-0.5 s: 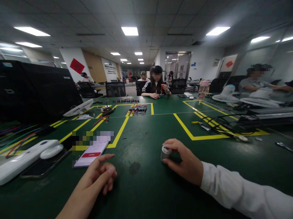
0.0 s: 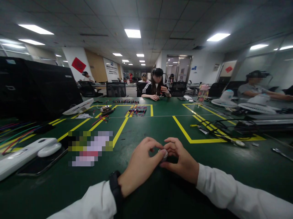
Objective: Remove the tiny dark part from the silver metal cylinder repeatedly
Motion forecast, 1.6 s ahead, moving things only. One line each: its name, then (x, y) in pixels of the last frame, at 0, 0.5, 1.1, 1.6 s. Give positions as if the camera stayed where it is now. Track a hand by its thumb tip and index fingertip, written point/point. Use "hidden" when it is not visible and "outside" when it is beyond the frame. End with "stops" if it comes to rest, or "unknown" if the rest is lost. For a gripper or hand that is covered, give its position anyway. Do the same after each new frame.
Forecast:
silver metal cylinder: (164, 156) (168, 155) (232, 149) (239, 152)
left hand: (164, 150)/(165, 149) (158, 163)/(160, 161) (101, 160)/(103, 168) (105, 163)/(102, 177)
right hand: (163, 166)/(165, 142) (168, 164)/(167, 148) (228, 152)/(231, 142) (181, 165)/(175, 156)

